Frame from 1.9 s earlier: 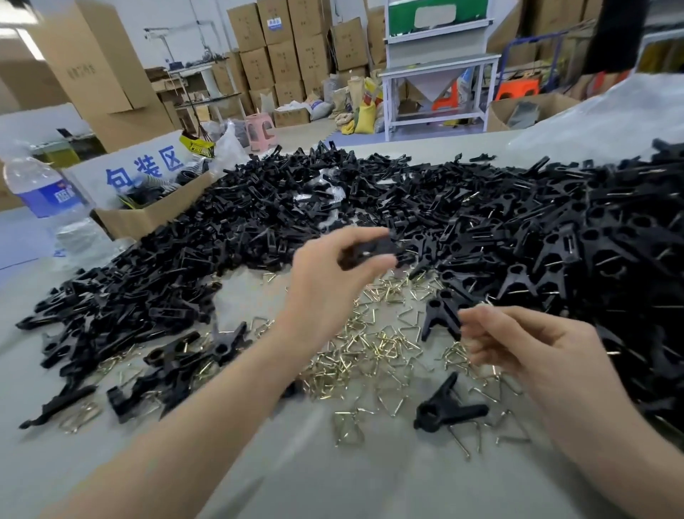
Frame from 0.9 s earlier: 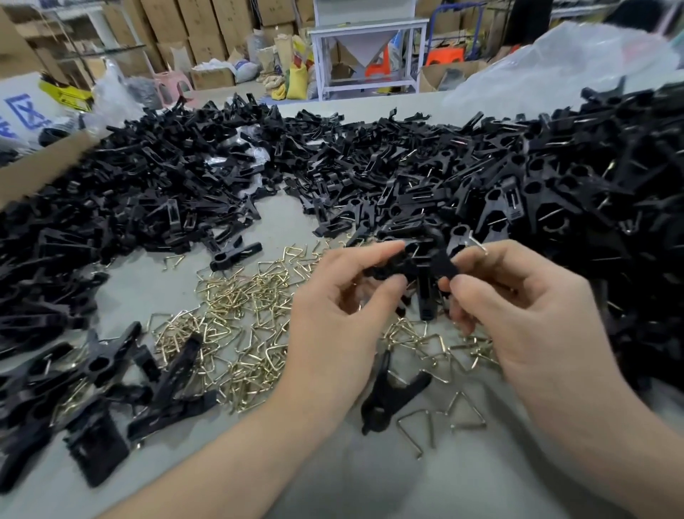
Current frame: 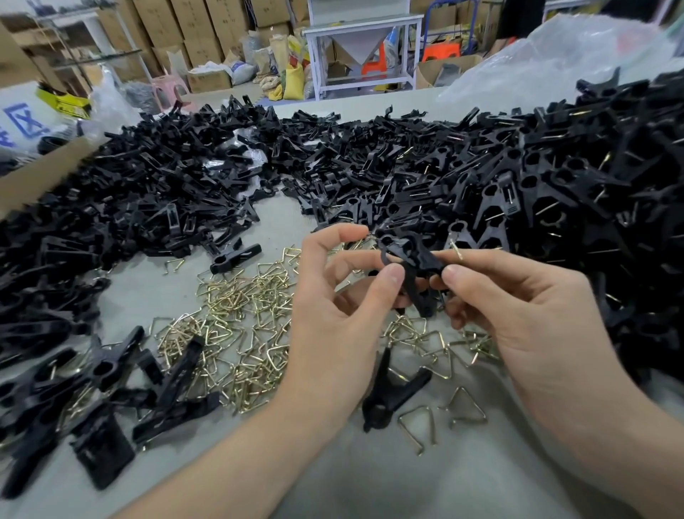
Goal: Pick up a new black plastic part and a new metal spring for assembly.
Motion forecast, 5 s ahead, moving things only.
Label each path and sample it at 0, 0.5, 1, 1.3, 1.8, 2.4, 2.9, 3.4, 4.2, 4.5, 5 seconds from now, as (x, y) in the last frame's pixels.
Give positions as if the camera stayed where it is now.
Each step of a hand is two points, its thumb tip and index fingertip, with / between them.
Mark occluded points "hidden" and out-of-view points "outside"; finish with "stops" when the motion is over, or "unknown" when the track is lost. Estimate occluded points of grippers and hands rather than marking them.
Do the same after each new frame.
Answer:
black plastic clip: (413, 268) (415, 277) (438, 293) (436, 301) (420, 272) (464, 298) (434, 277) (434, 284) (448, 286) (442, 290) (436, 293)
brass wire spring: (456, 251) (450, 262) (459, 255) (462, 258) (457, 257) (458, 273) (458, 275) (464, 282) (477, 287) (467, 289) (457, 290)
left hand: (400, 268)/(375, 230) (416, 277)/(398, 225) (452, 305)/(460, 266) (451, 310)/(450, 272) (431, 279)/(425, 255) (467, 316)/(464, 286) (444, 292)/(434, 263) (445, 303)/(434, 274) (455, 306)/(445, 265) (454, 309)/(443, 278) (446, 306)/(428, 279)
right hand: (440, 271)/(432, 248) (436, 280)/(422, 272) (450, 299)/(425, 291) (445, 304)/(430, 293) (466, 242)/(469, 295) (458, 265)/(458, 289) (468, 265)/(459, 264) (471, 268)/(459, 275) (505, 261)/(398, 301) (492, 256)/(412, 299) (480, 280)/(403, 302)

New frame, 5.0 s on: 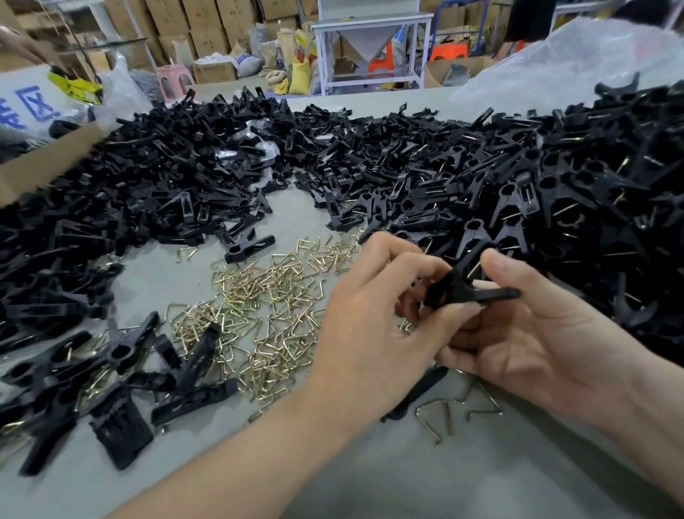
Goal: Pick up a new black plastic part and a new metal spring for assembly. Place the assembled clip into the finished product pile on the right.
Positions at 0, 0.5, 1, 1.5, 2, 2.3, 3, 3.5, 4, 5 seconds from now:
black plastic clip: (462, 287) (453, 299) (455, 285) (450, 294) (449, 295) (449, 295) (462, 266) (541, 198) hidden hidden
brass wire spring: (483, 285) (480, 288) (478, 291) hidden hidden hidden (486, 261) hidden hidden hidden
left hand: (468, 300)/(450, 273) (493, 308)/(472, 249) (505, 311)/(477, 235) (466, 307)/(477, 245) (452, 312)/(483, 254) (446, 319)/(486, 251) (475, 278)/(488, 230) (330, 208)/(335, 191) (298, 198)/(293, 204) (412, 277)/(418, 263)
right hand: (516, 273)/(428, 295) (493, 286)/(418, 301) (511, 267)/(419, 282) (438, 303)/(412, 283) (451, 306)/(418, 299) (449, 307)/(414, 283) (433, 341)/(442, 289) (529, 229)/(550, 158) (447, 295)/(474, 308) (419, 324)/(421, 297)

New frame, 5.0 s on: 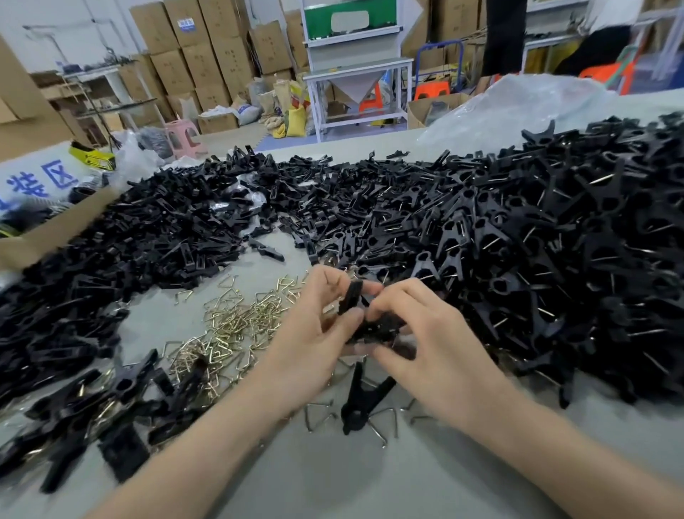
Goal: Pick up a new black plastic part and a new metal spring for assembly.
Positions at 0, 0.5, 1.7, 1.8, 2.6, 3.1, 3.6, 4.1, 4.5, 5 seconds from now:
black plastic clip half: (351, 300) (339, 292) (375, 311) (375, 308) (376, 316) (365, 311) (327, 272) (335, 281) (332, 265) (337, 272)
black plastic clip half: (383, 325) (387, 305) (394, 307) (395, 306) (390, 315) (383, 312) (339, 272) (350, 279) (341, 272) (346, 279)
brass wire spring: hidden hidden hidden hidden hidden hidden hidden (374, 350) (392, 321) (394, 317)
left hand: (358, 305)/(359, 293) (350, 295)/(341, 299) (373, 322)/(379, 289) (375, 322)/(382, 287) (375, 323)/(381, 293) (379, 331)/(373, 307) (328, 285)/(322, 257) (343, 296)/(331, 267) (339, 294)/(329, 260) (342, 299)/(336, 270)
right hand: (365, 344)/(363, 321) (388, 313)/(396, 306) (397, 308)/(383, 293) (398, 308)/(386, 291) (391, 316)/(374, 300) (372, 321)/(374, 309) (377, 333)/(361, 320) (359, 360)/(359, 351) (393, 300)/(389, 306) (398, 300)/(381, 300)

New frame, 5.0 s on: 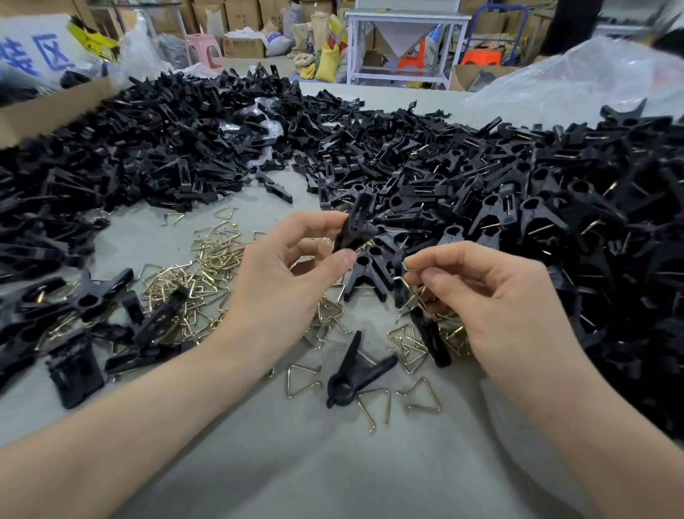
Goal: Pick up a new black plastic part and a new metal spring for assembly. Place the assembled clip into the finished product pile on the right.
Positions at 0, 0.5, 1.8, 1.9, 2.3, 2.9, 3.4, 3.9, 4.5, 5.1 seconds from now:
black plastic clip half: (355, 223) (355, 225) (394, 275) (394, 276) (397, 279) (413, 287) (415, 281) (397, 272) (399, 276) (385, 258)
black plastic clip half: (364, 233) (363, 230) (403, 291) (403, 292) (407, 294) (407, 313) (406, 310) (403, 291) (411, 300) (394, 274)
brass wire spring: (411, 289) (407, 306) (422, 274) (422, 275) (426, 288) (417, 316) (414, 297) (412, 276) (413, 277) (401, 256)
left hand: (354, 256)/(354, 220) (354, 256)/(358, 225) (386, 299)/(403, 265) (387, 301)/(407, 264) (398, 298)/(409, 260) (400, 311)/(419, 264) (405, 305)/(423, 256) (397, 286)/(409, 247) (405, 281)/(416, 242) (385, 270)/(381, 260)
right hand: (420, 271)/(403, 266) (419, 286)/(391, 295) (415, 268)/(420, 261) (416, 269)/(433, 244) (438, 268)/(408, 259) (374, 285)/(362, 289) (391, 290)/(371, 288) (410, 263)/(376, 284) (434, 273)/(385, 292) (393, 268)/(379, 234)

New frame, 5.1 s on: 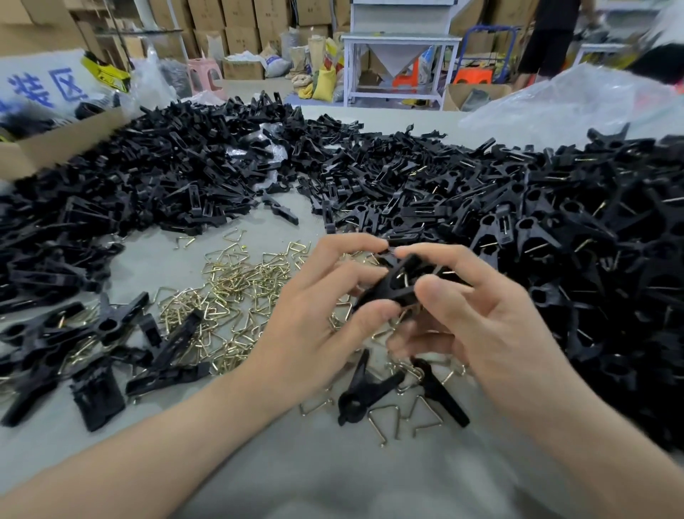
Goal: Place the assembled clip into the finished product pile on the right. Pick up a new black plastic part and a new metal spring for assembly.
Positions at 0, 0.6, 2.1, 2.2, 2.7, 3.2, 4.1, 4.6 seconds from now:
black plastic clip half: (393, 281) (548, 214) hidden hidden hidden hidden hidden hidden
black plastic clip half: hidden hidden (387, 267) (386, 275) (376, 295) (372, 328) (400, 324) (401, 305)
black plastic clip half: hidden hidden (447, 282) (444, 291) (431, 292) (429, 277) (455, 276) (432, 295)
brass wire spring: hidden hidden (426, 286) (424, 289) (409, 291) (398, 284) (420, 289) hidden
left hand: (393, 292)/(388, 281) (354, 234)/(360, 213) (391, 277)/(385, 263) (388, 277)/(392, 266) (368, 269)/(395, 252) (379, 278)/(388, 304) (405, 293)/(418, 286) (397, 304)/(421, 287)
right hand: (403, 293)/(387, 258) (511, 219)/(548, 211) (450, 288)/(452, 292) (444, 294)/(439, 287) (433, 295)/(411, 269) (429, 295)/(419, 268) (424, 287)/(423, 272) (411, 306)/(403, 326)

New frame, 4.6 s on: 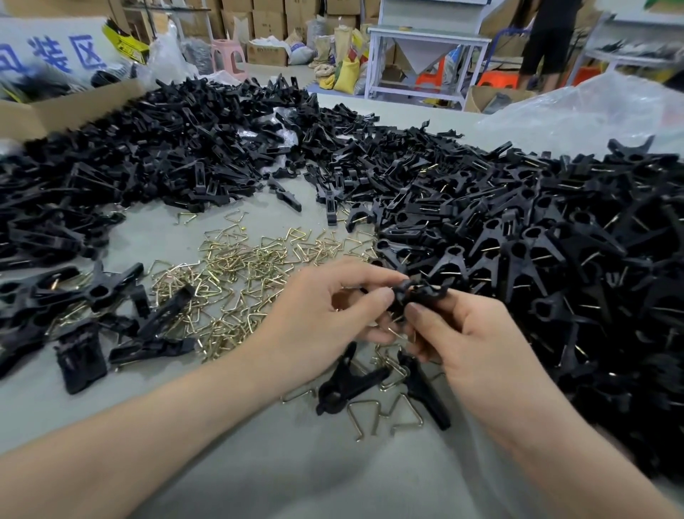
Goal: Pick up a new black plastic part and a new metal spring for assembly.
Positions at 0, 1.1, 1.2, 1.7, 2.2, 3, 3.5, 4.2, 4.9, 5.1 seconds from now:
black plastic clip half: (391, 300) (378, 297) (383, 293) (391, 292) (397, 299) (392, 296) (393, 302) (391, 305) (401, 319) (397, 309)
black plastic clip half: (423, 293) (406, 297) (410, 297) (421, 293) (425, 294) (421, 292) (421, 299) (418, 304) (426, 313) (418, 300)
brass wire spring: hidden hidden hidden hidden hidden hidden hidden hidden (476, 351) (468, 318)
left hand: (387, 298)/(413, 283) (395, 289)/(409, 295) (395, 292)/(413, 290) (390, 287)/(414, 274) (391, 288)/(418, 280) (388, 284)/(414, 272) (389, 286)/(420, 283) (397, 292)/(426, 296) (406, 312)/(426, 291) (394, 305)/(415, 286)
right hand: (402, 302)/(391, 321) (411, 295)/(390, 330) (407, 286)/(397, 325) (422, 280)/(422, 327) (431, 282)/(408, 323) (428, 280)/(413, 324) (426, 290)/(423, 334) (421, 298)/(419, 347) (413, 313)/(433, 331) (468, 312)/(451, 293)

